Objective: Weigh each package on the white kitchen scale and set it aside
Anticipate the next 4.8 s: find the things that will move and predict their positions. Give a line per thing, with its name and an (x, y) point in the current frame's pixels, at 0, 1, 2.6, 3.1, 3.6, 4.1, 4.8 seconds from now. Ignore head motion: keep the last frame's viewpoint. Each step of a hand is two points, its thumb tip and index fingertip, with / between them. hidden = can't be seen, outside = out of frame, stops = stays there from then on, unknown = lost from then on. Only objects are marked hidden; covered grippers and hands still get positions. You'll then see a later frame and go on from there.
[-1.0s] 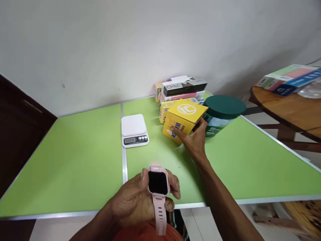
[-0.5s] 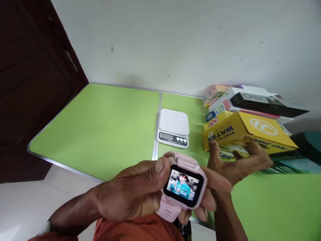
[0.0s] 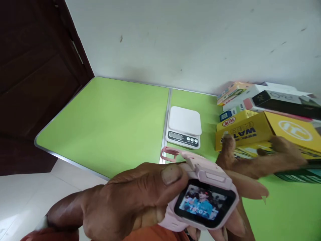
pink smartwatch: (205, 203) (315, 223) (182, 180) stops
yellow cube-shaped box: (279, 138) (286, 137) (281, 131) (243, 103) (205, 109) (210, 107) (128, 77)

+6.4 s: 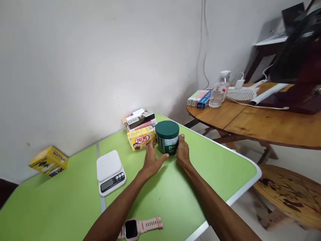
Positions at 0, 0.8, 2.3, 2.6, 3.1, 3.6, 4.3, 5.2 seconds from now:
dark green lidded tub: (167, 137) (103, 154) (99, 157) (99, 157) (99, 157) (100, 158) (70, 159) (69, 153)
left hand: (168, 155)/(154, 139) (112, 164)/(100, 154) unknown
right hand: (182, 133)/(171, 136) (112, 149)/(111, 157) (120, 156)/(119, 154) (117, 160)/(117, 157) (118, 162)/(119, 157) (103, 161)/(105, 152) (65, 163)/(73, 155) (134, 146)/(135, 141)

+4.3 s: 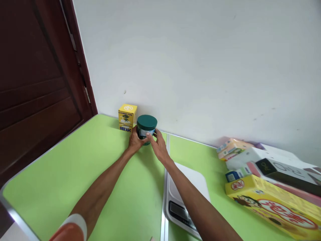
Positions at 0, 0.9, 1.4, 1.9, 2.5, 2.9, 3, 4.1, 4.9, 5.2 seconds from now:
dark green lidded tub: (146, 129) (145, 120) stops
yellow snack box with red logo: (276, 209) (276, 209) (280, 203) (251, 192) (193, 178) (193, 178) (193, 178) (125, 131) (126, 128) (126, 128)
black and white R&O box: (288, 175) (288, 175) (288, 175) (288, 175) (288, 175) (288, 175) (288, 175) (288, 175) (288, 175) (308, 176)
left hand: (151, 137)/(140, 125) (149, 128)/(138, 121) (296, 204)/(257, 174) (249, 195)/(230, 165) (182, 183)/(163, 155) (159, 176)/(144, 158) (168, 184)/(148, 160) (129, 136)/(113, 124) (196, 159)/(179, 134) (296, 188)/(258, 156)
right hand: (148, 133)/(151, 126) (310, 233)/(309, 220) outside outside (252, 226)/(244, 198) (235, 211)/(228, 194) (238, 214)/(233, 195) (134, 142)/(135, 131) outside outside

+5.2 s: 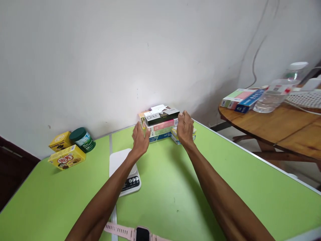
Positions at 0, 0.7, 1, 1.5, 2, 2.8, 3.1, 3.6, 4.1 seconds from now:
black and white R&O box: (162, 117) (119, 151) (119, 160) (120, 160) (110, 163) (63, 174) stops
left hand: (148, 129)/(139, 122) (108, 163)/(102, 152) (107, 176)/(101, 164) (99, 178)/(92, 167) (96, 178)/(92, 166) (58, 181)/(50, 181) (52, 184)/(36, 186) (137, 177)/(130, 161) (182, 141)/(175, 132)
right hand: (181, 113)/(181, 111) (136, 152)/(136, 142) (133, 162)/(132, 153) (142, 158)/(142, 153) (124, 167)/(126, 156) (65, 181)/(73, 172) (84, 180)/(85, 164) (201, 127)/(197, 128) (193, 127)/(185, 128)

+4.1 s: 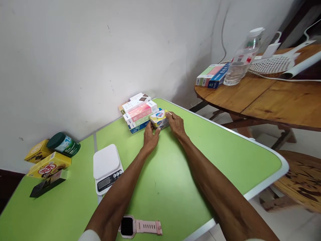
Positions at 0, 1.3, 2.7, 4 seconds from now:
yellow and white soap pack: (160, 119) (158, 148) (106, 159) (82, 156)
left hand: (160, 127)/(154, 120) (154, 162)/(148, 149) (78, 172)/(83, 167) (80, 166)/(80, 156)
right hand: (167, 112)/(162, 113) (161, 159)/(157, 141) (126, 146)/(130, 146) (88, 163)/(91, 152)

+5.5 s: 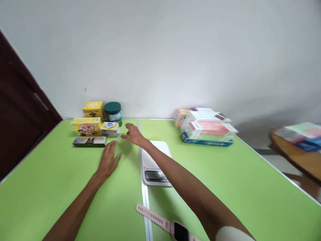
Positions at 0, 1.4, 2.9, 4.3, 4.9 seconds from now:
pink toothpaste box: (212, 129) (223, 129) (160, 154) (89, 138) (85, 136)
left hand: (120, 152)/(119, 141) (218, 134)/(193, 121) (144, 163)/(133, 146) (77, 138)/(71, 135) (125, 144)/(112, 130)
right hand: (122, 138)/(124, 127) (273, 137)/(261, 126) (189, 162)/(181, 154) (95, 149)/(103, 135) (227, 155)/(228, 146)

